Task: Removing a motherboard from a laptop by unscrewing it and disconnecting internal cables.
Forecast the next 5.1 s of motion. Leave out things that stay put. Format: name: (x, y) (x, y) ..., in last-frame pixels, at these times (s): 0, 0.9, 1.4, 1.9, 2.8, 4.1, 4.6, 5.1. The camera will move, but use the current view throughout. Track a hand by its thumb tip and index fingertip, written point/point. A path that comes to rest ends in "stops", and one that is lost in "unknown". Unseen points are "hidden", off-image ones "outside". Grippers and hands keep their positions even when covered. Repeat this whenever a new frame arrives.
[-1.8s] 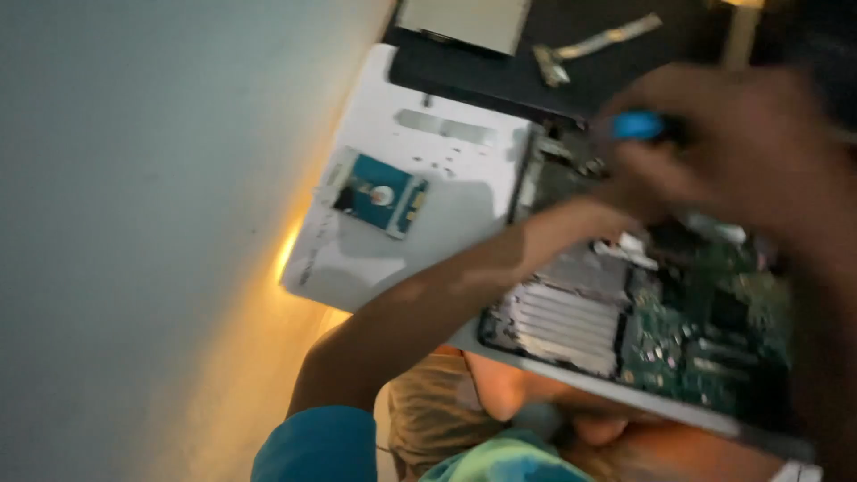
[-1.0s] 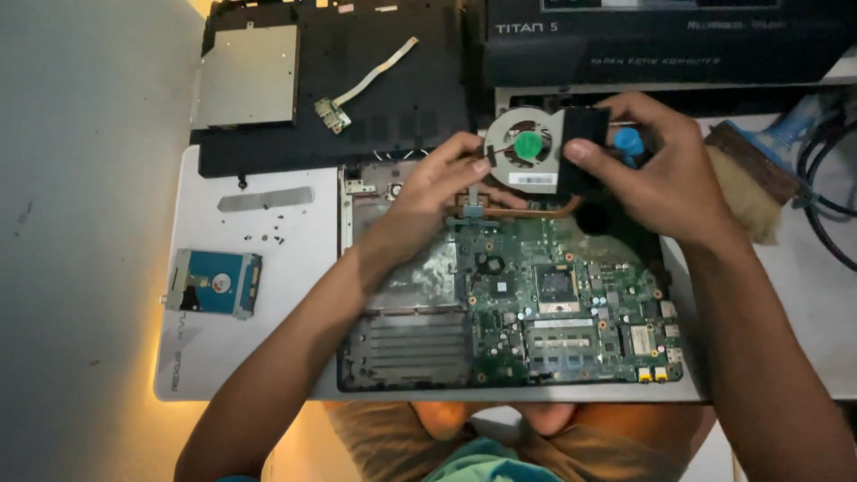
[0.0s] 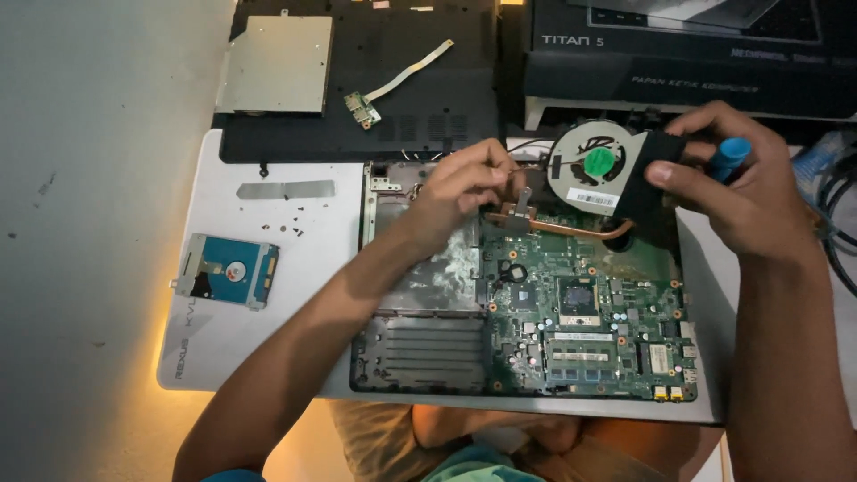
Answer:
cooling fan with copper heat pipe: (599, 177) (592, 176) (555, 176) (549, 159) (557, 206) (549, 196) (540, 215) (529, 182)
blue and black screwdriver: (727, 159) (731, 163) (657, 170) (668, 172) (656, 181) (657, 179) (638, 191) (614, 207)
left hand: (499, 174)/(509, 180) (492, 146)/(506, 164) (504, 169)/(512, 166) (451, 130)/(501, 132) (483, 166)/(518, 159) (515, 196)/(517, 144) (518, 196)/(523, 163) (504, 166)/(505, 140)
right hand: (660, 179)/(668, 141) (652, 182)/(660, 146) (611, 191)/(614, 164) (599, 209)/(605, 201) (594, 198)/(587, 178) (598, 191)/(592, 180) (587, 209)/(576, 181) (561, 248)/(562, 140)

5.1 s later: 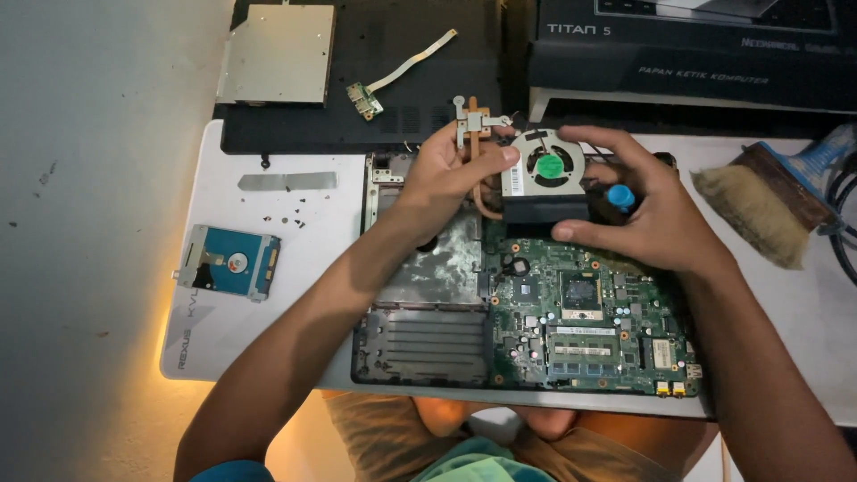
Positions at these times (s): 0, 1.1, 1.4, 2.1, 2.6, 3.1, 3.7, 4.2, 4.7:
cooling fan with copper heat pipe: (534, 174) (542, 183) (542, 185) (543, 203) (555, 183) (556, 186) (559, 188) (552, 190) (551, 228)
blue and black screwdriver: (620, 199) (632, 215) (693, 176) (654, 186) (677, 174) (663, 177) (642, 181) (628, 191) (649, 182)
left hand: (508, 157)/(510, 132) (515, 165)/(519, 142) (514, 167)/(519, 139) (520, 180)/(526, 151) (539, 216)/(540, 191) (540, 217)/(538, 197) (538, 217)/(538, 195) (533, 216)/(533, 199) (536, 215)/(533, 204)
right hand: (566, 242)/(568, 132) (614, 252)/(565, 164) (637, 187)/(608, 152) (592, 196)/(579, 153) (608, 177)/(603, 135) (594, 194)/(589, 157) (571, 216)/(583, 139) (570, 214)/(578, 151) (587, 183)/(587, 170)

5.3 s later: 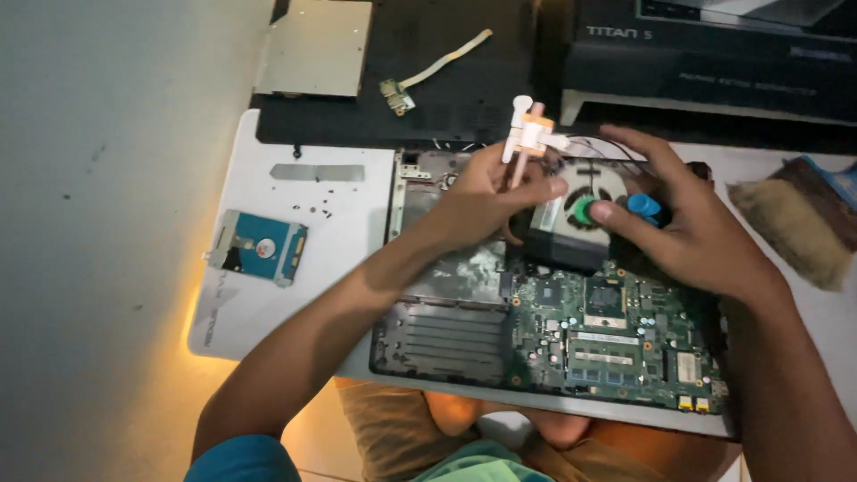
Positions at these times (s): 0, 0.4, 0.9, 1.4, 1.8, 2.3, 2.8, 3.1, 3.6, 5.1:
cooling fan with copper heat pipe: (568, 210) (482, 107) (462, 65) (482, 69) stops
blue and black screwdriver: (644, 208) (624, 214) (723, 176) (738, 168) (703, 194) (808, 176) (642, 179) (796, 148) (830, 141) (771, 164)
left hand: (555, 188)/(550, 170) (471, 90)/(468, 83) (447, 65)/(415, 52) (566, 224)/(570, 205) (541, 187)/(551, 186) (550, 186)/(550, 184) (562, 192)/(550, 192) (550, 190)/(555, 185) (503, 158)/(501, 149) (492, 172)/(486, 160)
right hand: (602, 211)/(601, 137) (589, 214)/(589, 154) (697, 148)/(700, 140) (712, 143)/(715, 124) (682, 167)/(683, 153) outside/(765, 152) (654, 158)/(627, 175) (856, 107)/(783, 136) outside/(854, 127) (769, 124)/(745, 162)

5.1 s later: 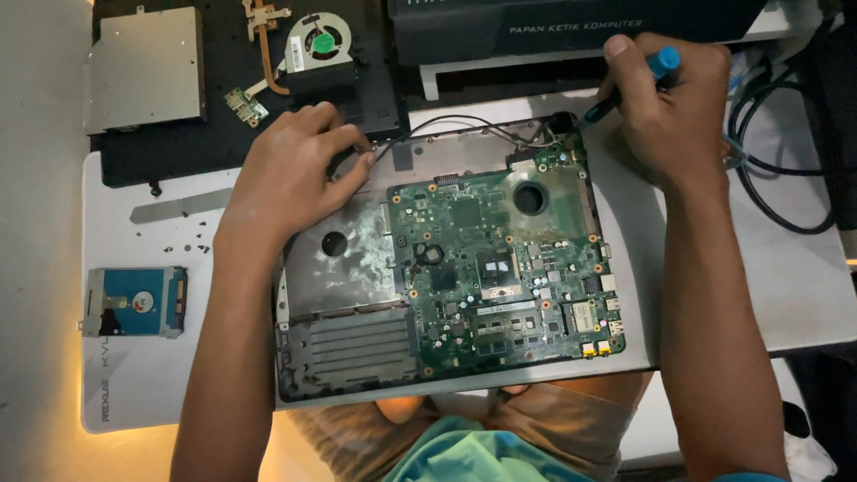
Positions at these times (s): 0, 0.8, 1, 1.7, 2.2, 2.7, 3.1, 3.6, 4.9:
blue and black screwdriver: (627, 90) (608, 81) (607, 72) (599, 67) (624, 72) (613, 77) (613, 84) (616, 79) (607, 66)
left hand: (362, 159)/(354, 147) (507, 171)/(508, 131) (568, 136)/(566, 98) (571, 127)/(567, 104) (577, 131)/(580, 103) (566, 130)/(583, 98) (576, 135)/(580, 110) (571, 137)/(586, 113) (575, 133)/(572, 120)
right hand: (615, 48)/(605, 92) (522, 89)/(619, 91) (546, 60)/(609, 83) (556, 93)/(618, 92) (566, 75)/(619, 64) (553, 78)/(617, 68) (563, 68)/(630, 76) (570, 78)/(611, 62) (580, 67)/(627, 61)

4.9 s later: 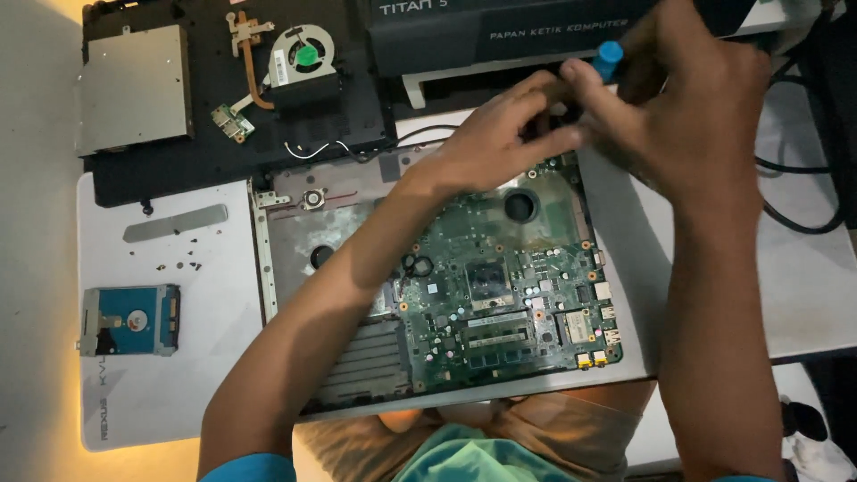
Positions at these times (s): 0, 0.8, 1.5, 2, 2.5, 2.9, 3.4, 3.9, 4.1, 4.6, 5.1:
blue and black screwdriver: (603, 67) (612, 79) (610, 69) (602, 65) (601, 77) (605, 96) (582, 99) (622, 88) (621, 95) (631, 72) (645, 43)
left hand: (572, 135)/(570, 121) (569, 127)/(577, 128) (571, 131)/(566, 132) (571, 131)/(573, 130) (559, 131)/(571, 118) (539, 112)/(570, 113) (538, 119)/(566, 97) (527, 125)/(561, 117) (524, 129)/(558, 123) (566, 122)/(589, 113) (537, 116)/(563, 107)
right hand: (575, 68)/(623, 61) (583, 77)/(587, 45) (559, 80)/(621, 51) (574, 87)/(595, 39) (592, 96)/(627, 86) (601, 115)/(643, 76) (587, 113)/(607, 96) (601, 116)/(630, 94) (595, 115)/(624, 97) (597, 92)/(609, 69) (636, 45)/(647, 28)

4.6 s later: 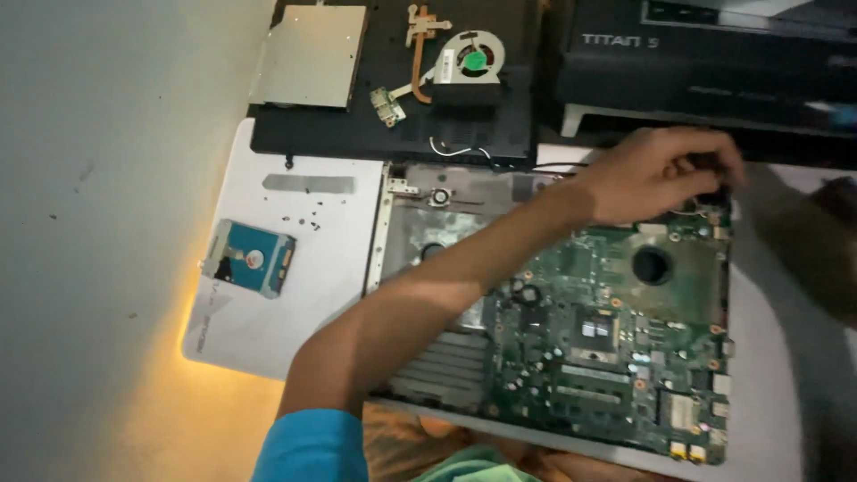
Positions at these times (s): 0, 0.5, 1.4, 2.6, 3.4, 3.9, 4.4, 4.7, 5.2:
blue and black screwdriver: (802, 147) (832, 122) (772, 154) (690, 164) (720, 170) (747, 222) (778, 282) (800, 323) (773, 339)
left hand: (711, 181)/(742, 178) (683, 167)/(714, 165) (564, 275)/(580, 262) (489, 127)/(485, 122) (489, 153)/(484, 150) (488, 146)/(479, 146) (512, 175)/(503, 171) (676, 345)/(700, 328) (671, 346)/(674, 337)
right hand: (744, 160)/(766, 141) (820, 122)/(842, 108) (770, 144)/(773, 140) (683, 168)/(683, 142) (711, 172)/(713, 133) unknown

